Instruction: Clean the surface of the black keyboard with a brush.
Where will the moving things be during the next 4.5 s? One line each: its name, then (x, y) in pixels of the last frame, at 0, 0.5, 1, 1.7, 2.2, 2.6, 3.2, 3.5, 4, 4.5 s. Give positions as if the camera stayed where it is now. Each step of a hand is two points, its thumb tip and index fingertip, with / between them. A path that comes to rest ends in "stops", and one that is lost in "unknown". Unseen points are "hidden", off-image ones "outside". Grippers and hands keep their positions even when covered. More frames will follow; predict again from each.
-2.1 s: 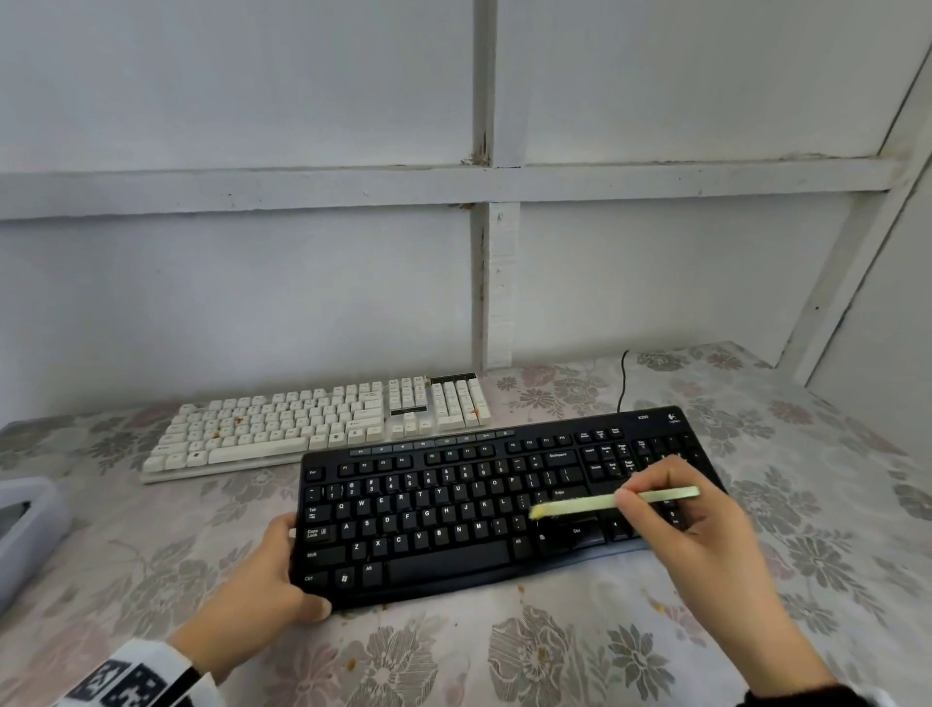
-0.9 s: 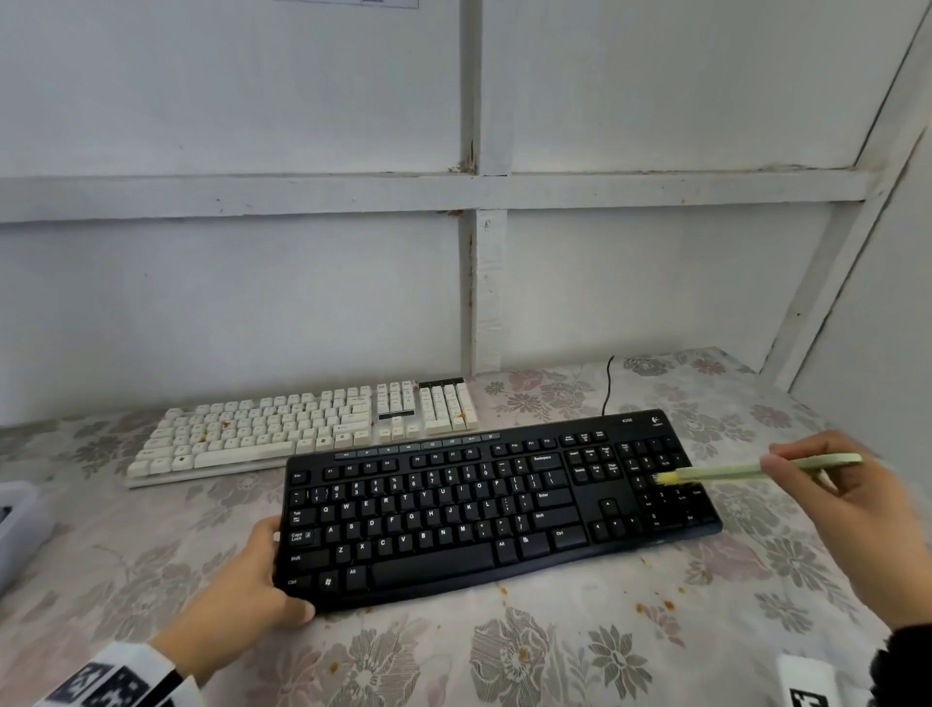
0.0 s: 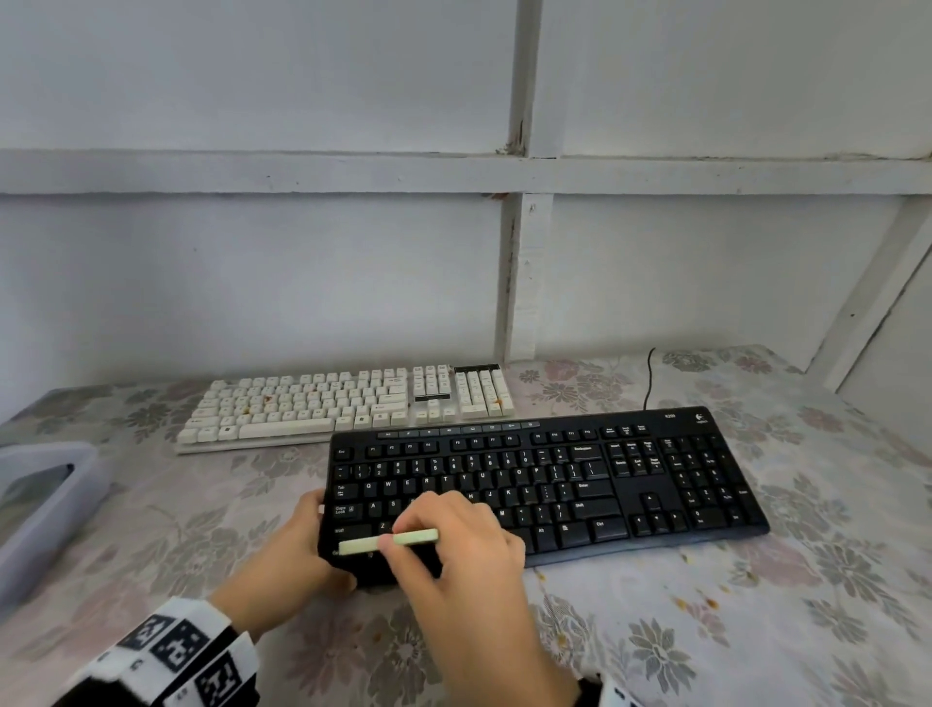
green brush with yellow bristles: (376, 544) (430, 537) (539, 521) (627, 509) (691, 506) (737, 500) (797, 496) (539, 525) (443, 578) (555, 560)
left hand: (354, 591)/(343, 498) (352, 595)/(344, 498) (348, 591)/(345, 498) (350, 590)/(341, 489) (348, 589)/(340, 486) stops
right hand: (385, 547)/(395, 524) (442, 547)/(443, 521) (537, 520)/(544, 502) (631, 503)/(642, 515) (720, 497)/(722, 493) (756, 478)/(773, 489) (816, 474)/(826, 477) (546, 544)/(550, 530) (433, 626)/(436, 603) (562, 595)/(559, 581)

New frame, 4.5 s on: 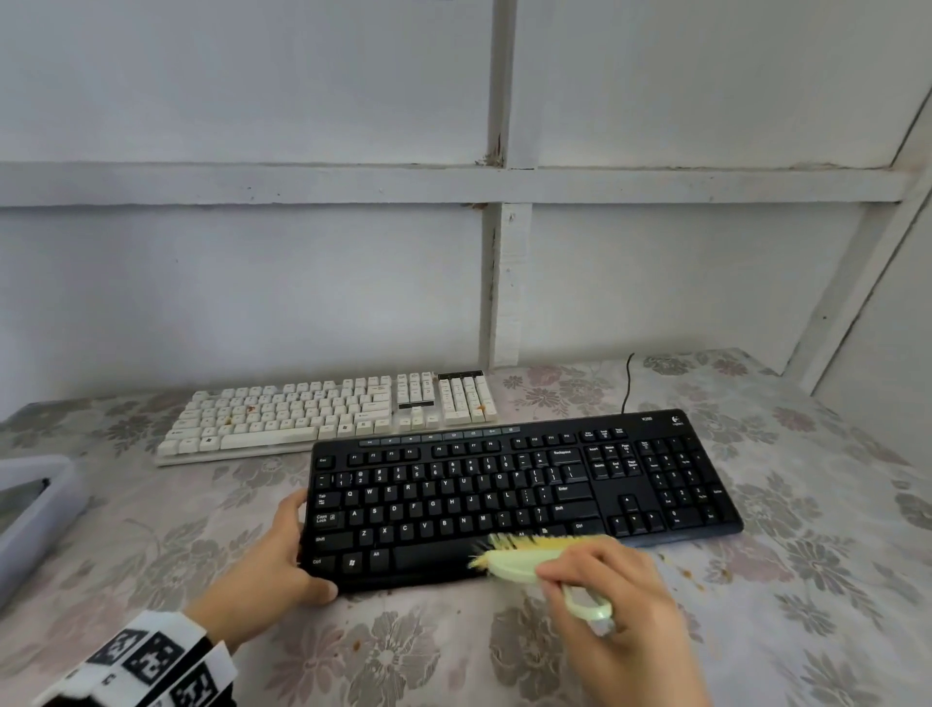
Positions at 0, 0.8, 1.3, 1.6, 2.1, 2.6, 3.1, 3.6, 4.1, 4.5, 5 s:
green brush with yellow bristles: (530, 561) (655, 547) (711, 543) (742, 528) (738, 528) (765, 517) (367, 671) (704, 539) (784, 524) (817, 521) (771, 502)
left hand: (331, 598)/(323, 489) (332, 598)/(325, 492) (336, 601)/(325, 491) (329, 600)/(323, 491) (329, 600)/(323, 491) (329, 598)/(324, 492) (328, 598)/(321, 490) (330, 595)/(323, 489) (327, 595)/(322, 495) (334, 596)/(333, 500) (326, 610)/(342, 525)
right hand: (537, 595)/(534, 581) (675, 571)/(676, 561) (743, 559)/(745, 552) (772, 535)/(780, 540) (776, 547)/(770, 532) (787, 519)/(793, 503) (384, 667)/(368, 669) (712, 541)/(727, 536) (804, 525)/(809, 511) (846, 521)/(821, 502) (781, 518)/(801, 504)

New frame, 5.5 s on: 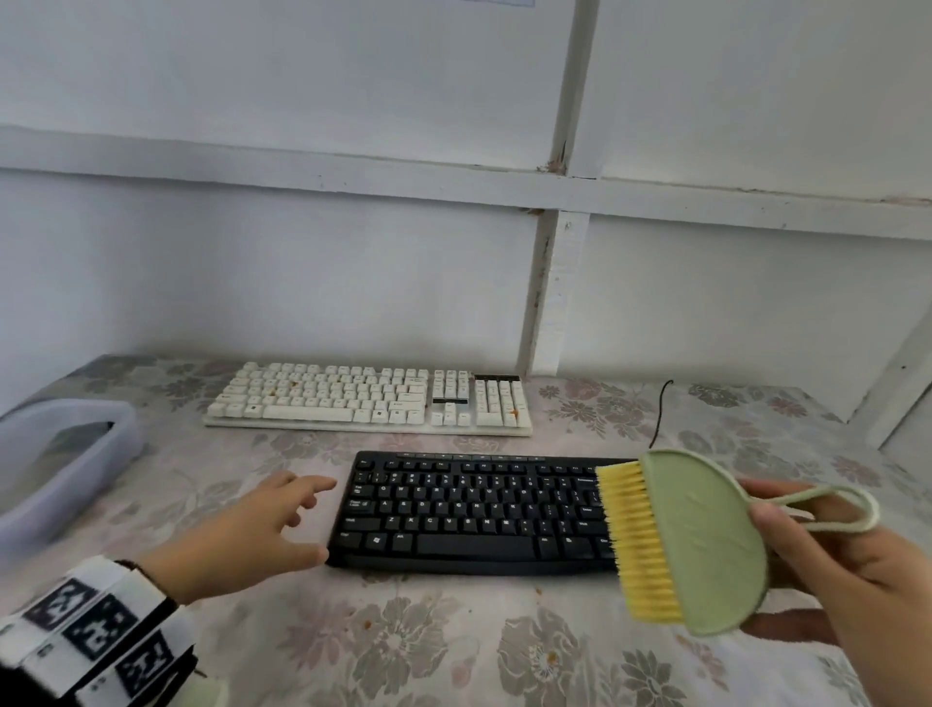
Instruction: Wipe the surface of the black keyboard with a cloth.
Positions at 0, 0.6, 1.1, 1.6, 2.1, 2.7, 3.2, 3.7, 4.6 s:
green brush with yellow bristles: (696, 539) (218, 422) outside (31, 450) outside (13, 453) (62, 448) stops
gray cloth: (51, 464) (51, 464) (51, 464) (51, 464) (39, 495) (59, 428) (304, 398) (622, 481) (557, 479)
left hand: (339, 543)/(349, 470) outside outside outside outside outside outside (342, 485)/(349, 433) (399, 571)/(402, 468)
right hand: (830, 603)/(712, 496) (163, 388)/(163, 366) outside outside (58, 444)/(73, 452) (83, 378)/(88, 357) (319, 356)/(312, 337) (595, 449)/(605, 431) (517, 465)/(541, 458)

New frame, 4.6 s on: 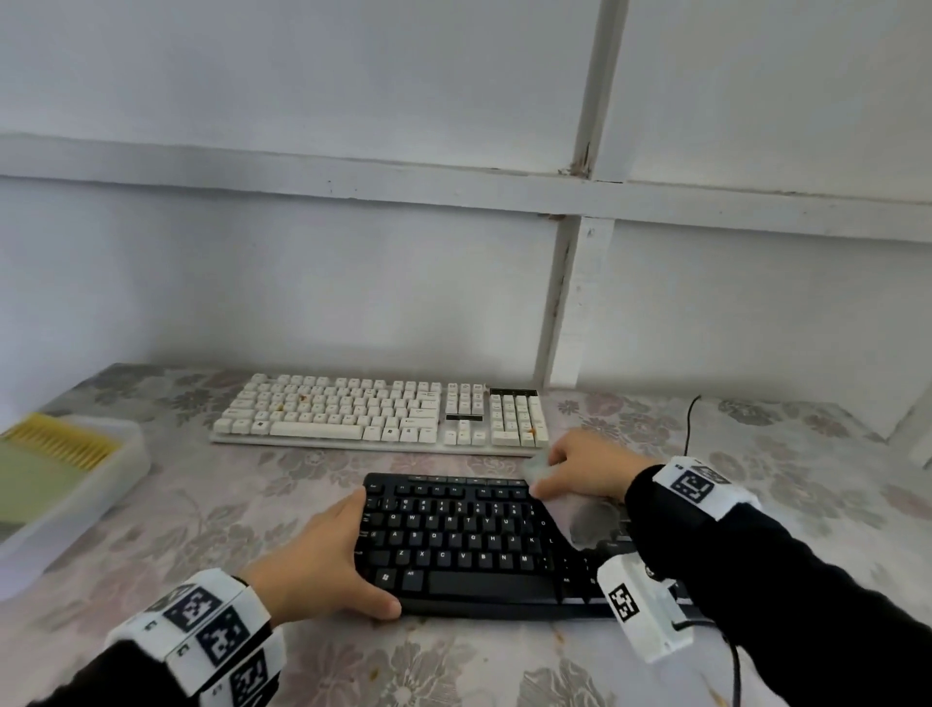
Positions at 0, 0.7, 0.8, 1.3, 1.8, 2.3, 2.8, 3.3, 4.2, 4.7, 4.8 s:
black keyboard: (561, 551) (573, 579) (554, 576) (659, 549) (574, 585) (596, 583) (593, 583) (579, 581) (583, 585) (642, 558) (631, 569)
gray cloth: (577, 510) (585, 519) (534, 511) (454, 532) (584, 541) (678, 507) (746, 523) (576, 516) (557, 512) (414, 491) (377, 498)
left hand: (405, 615)/(410, 496) (399, 644)/(401, 511) (397, 638)/(402, 517) (393, 660)/(388, 491) (399, 646)/(389, 492) (406, 636)/(390, 483) (403, 635)/(387, 486) (393, 643)/(382, 490) (377, 656)/(382, 487) (392, 648)/(382, 483) (389, 643)/(387, 484)
right hand: (534, 492)/(559, 487) (538, 487)/(544, 480) (485, 468)/(496, 472) (431, 491)/(427, 494) (544, 501)/(521, 485) (670, 496)/(668, 504) (727, 505)/(704, 497) (518, 467)/(503, 454) (583, 523)/(567, 529) (416, 499)/(405, 498) (400, 500)/(389, 505)

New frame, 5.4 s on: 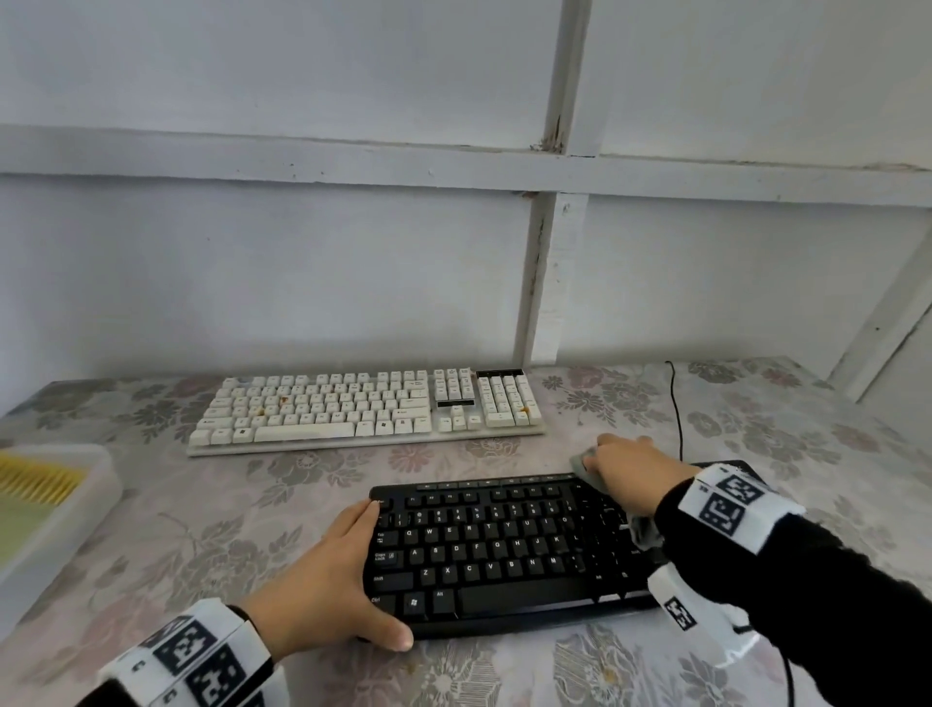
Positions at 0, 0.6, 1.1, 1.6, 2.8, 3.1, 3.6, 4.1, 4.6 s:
black keyboard: (590, 547) (658, 520) (605, 546) (600, 547) (601, 545) (607, 548) (614, 536) (692, 520) (649, 529)
gray cloth: (594, 477) (438, 490) (625, 475) (712, 468) (687, 472) (598, 457) (394, 502) (472, 491) (437, 498)
left hand: (416, 660)/(394, 483) (422, 645)/(399, 485) (425, 642)/(392, 480) (426, 646)/(394, 482) (426, 647)/(393, 484) (431, 650)/(394, 485) (414, 635)/(409, 484) (408, 646)/(415, 498) (405, 640)/(419, 495)
right hand: (613, 471)/(604, 485) (464, 495)/(459, 508) (640, 468)/(632, 489) (701, 468)/(718, 483) (698, 469)/(692, 476) (595, 457)/(607, 479) (419, 508)/(412, 504) (499, 493)/(492, 514) (464, 503)/(441, 500)

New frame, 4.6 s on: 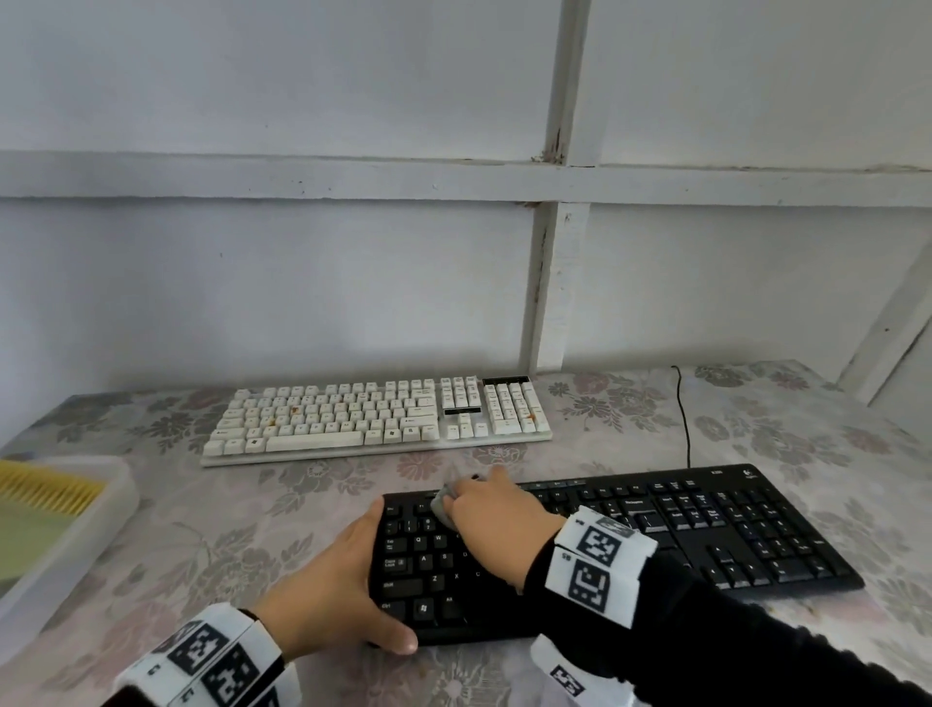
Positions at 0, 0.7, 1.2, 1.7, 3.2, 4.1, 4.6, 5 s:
black keyboard: (655, 532) (654, 524) (561, 572) (601, 558) (602, 554) (600, 554) (626, 517) (623, 537)
gray cloth: (444, 504) (415, 506) (511, 503) (574, 495) (727, 479) (743, 483) (420, 520) (428, 523)
left hand: (415, 646)/(427, 502) (416, 645)/(423, 504) (417, 650)/(418, 497) (417, 650)/(420, 497) (416, 654)/(417, 497) (419, 657)/(402, 493) (417, 647)/(426, 501) (415, 642)/(426, 505)
right hand: (472, 510)/(448, 506) (433, 512)/(435, 509) (531, 504)/(515, 508) (612, 499)/(576, 493) (743, 484)/(726, 490) (759, 487)/(744, 496) (449, 531)/(433, 530) (456, 533)/(437, 527)

